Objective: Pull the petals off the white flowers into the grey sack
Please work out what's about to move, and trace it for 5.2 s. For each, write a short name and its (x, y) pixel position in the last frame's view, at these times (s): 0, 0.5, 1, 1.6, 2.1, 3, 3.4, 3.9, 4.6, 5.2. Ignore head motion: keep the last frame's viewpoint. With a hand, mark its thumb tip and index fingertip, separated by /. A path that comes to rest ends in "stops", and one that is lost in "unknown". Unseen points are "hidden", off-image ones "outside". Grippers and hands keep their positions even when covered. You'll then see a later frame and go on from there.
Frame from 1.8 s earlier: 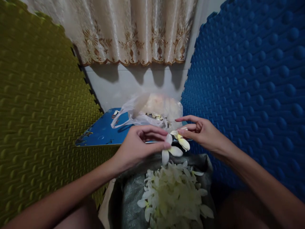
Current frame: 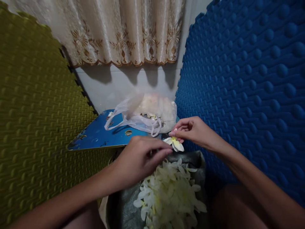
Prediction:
white flower with yellow centre: (175, 143) (163, 140) (153, 133) (162, 145) (167, 135) (155, 133) (154, 138) (159, 141) (167, 147) (170, 138)
white petal cluster: hidden hidden hidden hidden hidden (173, 141) (175, 155) hidden hidden hidden
left hand: (171, 152)/(176, 152) (162, 136)/(163, 136) (156, 124)/(157, 127) (161, 136)/(157, 138) (168, 160)/(167, 151) (155, 125)/(150, 126) (158, 132)/(156, 124) (157, 129)/(155, 130) (167, 138)/(168, 139) (167, 139)/(170, 139)
right hand: (169, 137)/(172, 135) (169, 136)/(164, 126) (169, 147)/(175, 139) (161, 139)/(159, 140) (169, 130)/(169, 130) (171, 135)/(169, 134) (168, 146)/(169, 138) (166, 131)/(161, 133) (163, 140)/(169, 140) (171, 134)/(180, 134)

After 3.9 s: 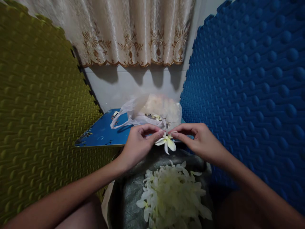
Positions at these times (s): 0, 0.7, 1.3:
white flower with yellow centre: (166, 142) (174, 149) (177, 139)
left hand: (164, 130)/(162, 131) (174, 140)/(175, 140) (174, 141)/(178, 141)
right hand: (173, 132)/(168, 134) (170, 141)/(176, 142) (178, 136)/(187, 136)

